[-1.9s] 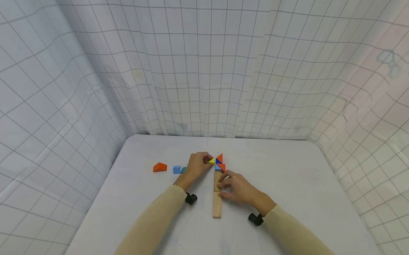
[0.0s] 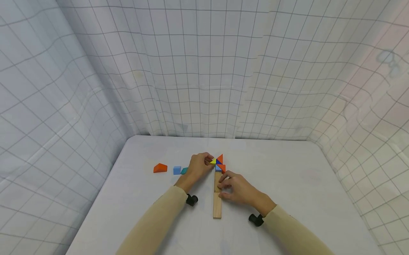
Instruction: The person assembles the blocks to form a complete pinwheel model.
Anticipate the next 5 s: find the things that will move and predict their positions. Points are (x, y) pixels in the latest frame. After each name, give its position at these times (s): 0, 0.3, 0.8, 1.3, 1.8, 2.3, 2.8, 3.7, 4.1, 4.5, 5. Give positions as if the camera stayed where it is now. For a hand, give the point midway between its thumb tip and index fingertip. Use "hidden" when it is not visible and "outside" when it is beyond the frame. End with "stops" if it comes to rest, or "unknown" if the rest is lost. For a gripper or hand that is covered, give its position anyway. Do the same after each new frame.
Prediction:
teal block: (184, 171) (184, 171) (184, 171) (187, 172) (188, 173) (193, 170) (197, 164) (206, 161) (205, 159) (206, 159) (201, 158)
left hand: (207, 162) (203, 160) (189, 161) (184, 174) (182, 173) (186, 169) (190, 161) (199, 157) (199, 158) (200, 158) (196, 156)

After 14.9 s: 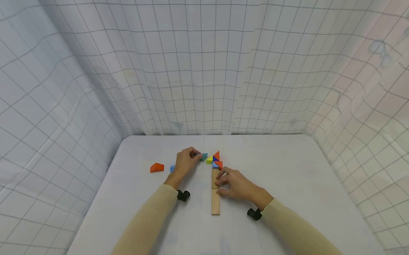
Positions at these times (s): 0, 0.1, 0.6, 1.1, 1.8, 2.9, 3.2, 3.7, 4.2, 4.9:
left hand: (195, 154) (194, 154) (197, 154) (198, 154) (200, 155) (201, 155) (201, 155) (188, 154) (173, 168) (171, 171)

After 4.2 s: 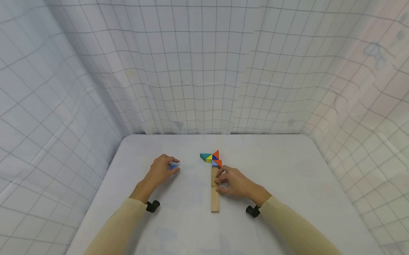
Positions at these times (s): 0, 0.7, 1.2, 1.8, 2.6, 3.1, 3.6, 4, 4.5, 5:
light blue triangular block: (174, 166) (174, 168) (177, 168) (184, 168) (183, 165) (186, 166) (189, 168) (193, 168) (197, 169) (202, 167)
left hand: (173, 166) (171, 169) (173, 169) (178, 167) (178, 166) (180, 168) (183, 168) (185, 168) (191, 168) (196, 168)

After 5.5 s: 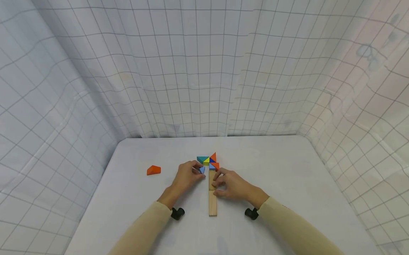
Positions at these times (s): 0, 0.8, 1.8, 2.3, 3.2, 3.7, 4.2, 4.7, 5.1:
left hand: (198, 172) (199, 171) (202, 170) (201, 169) (202, 169) (202, 170) (196, 169) (177, 166) (155, 165)

